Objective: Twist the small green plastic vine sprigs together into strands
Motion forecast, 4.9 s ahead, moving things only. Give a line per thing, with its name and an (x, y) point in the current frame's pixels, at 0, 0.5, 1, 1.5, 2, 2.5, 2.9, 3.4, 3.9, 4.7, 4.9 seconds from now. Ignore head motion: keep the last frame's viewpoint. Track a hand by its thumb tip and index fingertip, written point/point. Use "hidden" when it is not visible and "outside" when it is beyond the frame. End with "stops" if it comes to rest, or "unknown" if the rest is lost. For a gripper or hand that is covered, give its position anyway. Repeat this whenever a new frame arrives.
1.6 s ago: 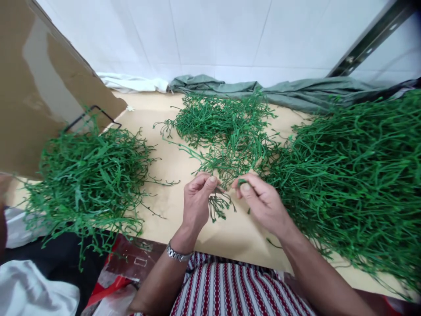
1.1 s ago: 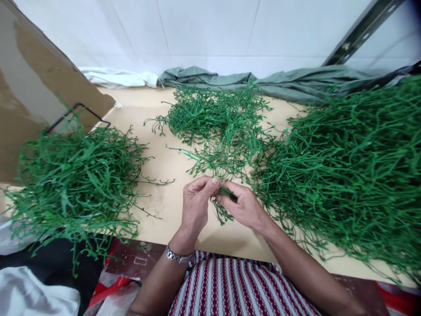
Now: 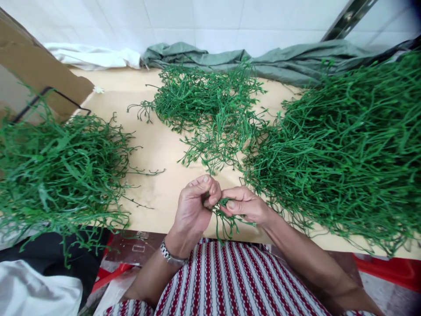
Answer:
small bunch of green plastic vine sprigs: (223, 211) (205, 199) (214, 198) (213, 192) (215, 200) (211, 203) (211, 214) (203, 185) (210, 193) (215, 192) (213, 198)
left hand: (217, 180)/(212, 194) (200, 162)/(198, 178) (206, 165)/(207, 180) (208, 191)/(204, 178) (214, 197)/(210, 192) (217, 201)/(211, 208) (212, 217)/(203, 228) (203, 181)/(205, 182) (209, 187)/(210, 180) (214, 193)/(214, 182) (214, 195)/(212, 189)
right hand: (227, 205)/(219, 213) (247, 184)/(243, 194) (212, 199)/(208, 190) (217, 194)/(214, 193) (218, 194)/(212, 195) (222, 197)/(217, 202) (226, 214)/(223, 222) (201, 199)/(207, 191) (211, 193)/(210, 190) (214, 194)/(216, 193) (214, 197)/(214, 196)

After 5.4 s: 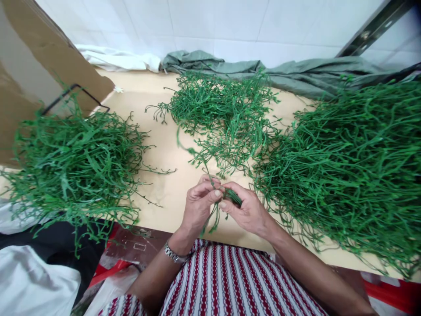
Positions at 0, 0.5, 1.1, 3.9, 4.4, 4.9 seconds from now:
left hand: (224, 193)/(222, 191) (218, 190)/(218, 195) (216, 183)/(213, 192) unknown
right hand: (219, 201)/(220, 197) (219, 200)/(223, 203) (230, 201)/(235, 211) (362, 153)/(348, 141) (376, 154)/(361, 147) (395, 168)/(369, 161)

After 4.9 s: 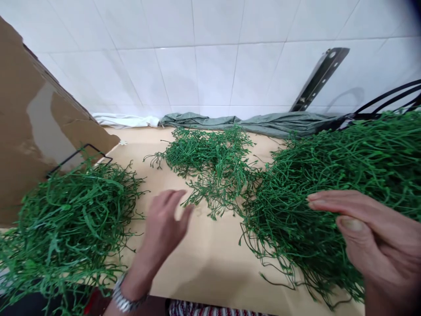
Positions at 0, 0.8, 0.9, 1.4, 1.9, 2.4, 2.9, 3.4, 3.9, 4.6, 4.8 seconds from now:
branching green plastic vine sprigs: hidden hidden hidden hidden hidden hidden hidden (202, 128) (224, 219) (217, 262) (214, 280)
left hand: (191, 206)/(189, 193) (201, 227)/(212, 221) (217, 244)/(226, 232) (193, 191)/(196, 190) (174, 189)/(178, 186) (171, 200)/(175, 196) (194, 199)/(198, 183) (208, 199)/(214, 190) unknown
right hand: (333, 216)/(315, 210) (224, 211)/(213, 203) (217, 212)/(209, 209) (222, 217)/(216, 214) (219, 195)/(212, 188) (202, 191)/(197, 192) (202, 156)/(200, 160) (210, 114)/(208, 121) (234, 194)/(230, 192) (213, 278)/(210, 278) (222, 279)/(214, 270)

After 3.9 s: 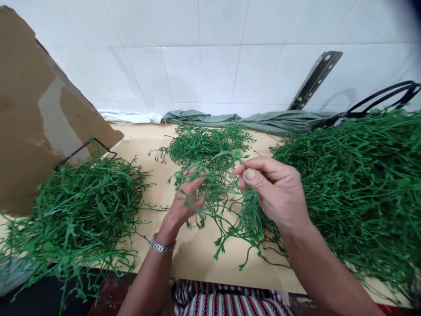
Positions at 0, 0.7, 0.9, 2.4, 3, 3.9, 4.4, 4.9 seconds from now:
branching green plastic vine sprigs: (236, 193) (225, 239) (223, 253) (219, 236) (225, 230) (224, 238) (235, 242) (259, 281)
right hand: (244, 172)/(240, 170) (222, 252)/(219, 253) (230, 251)/(223, 244) (242, 224)/(227, 218) (256, 225)/(242, 216) (229, 228)/(218, 219) (243, 240)/(244, 250) (272, 291)/(287, 312)

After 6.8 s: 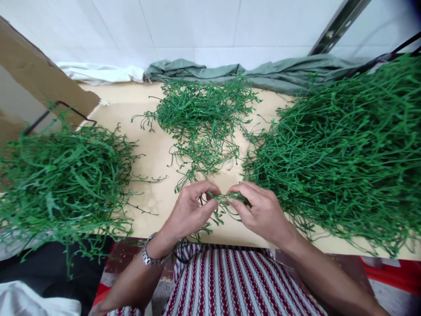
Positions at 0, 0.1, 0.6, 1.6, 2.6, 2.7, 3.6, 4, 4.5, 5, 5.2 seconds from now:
branching green plastic vine sprigs: (217, 205) (217, 205) (214, 214) (194, 209) (218, 205) (219, 205) (210, 209) (212, 208) (212, 210) (210, 218) (207, 222)
right hand: (232, 199)/(227, 196) (226, 203)/(223, 196) (221, 204)/(222, 210) (245, 208)/(247, 219) (221, 198)/(222, 196) (222, 196)/(225, 196) (225, 194)/(223, 195) (228, 192)/(230, 198) (225, 195)/(230, 202) (225, 212)/(236, 220) (232, 215)/(242, 226)

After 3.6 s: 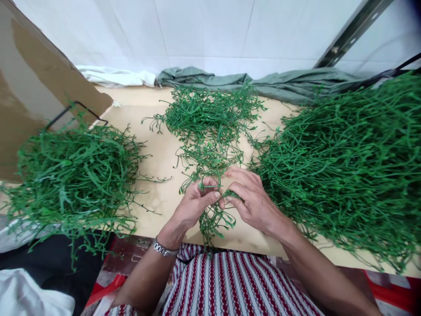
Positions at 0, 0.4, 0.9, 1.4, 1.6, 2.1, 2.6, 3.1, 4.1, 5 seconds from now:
branching green plastic vine sprigs: (214, 211) (216, 210) (215, 212) (214, 220) (211, 223) (211, 214) (214, 210) (217, 209) (219, 216) (218, 211)
left hand: (225, 195)/(219, 192) (226, 199)/(222, 195) (227, 202)/(222, 199) (226, 211)/(224, 221) (217, 214)/(211, 227) (223, 204)/(218, 214) (223, 195)/(225, 193) (224, 194)/(226, 191) (228, 195)/(223, 193) (227, 201)/(222, 196)
right hand: (229, 197)/(227, 198) (232, 195)/(234, 201) (229, 198)/(234, 206) (228, 214)/(239, 223) (236, 217)/(245, 229) (241, 201)/(241, 200) (220, 206)/(227, 208) (218, 210)/(222, 207) (229, 208)/(223, 206) (231, 208)/(228, 209)

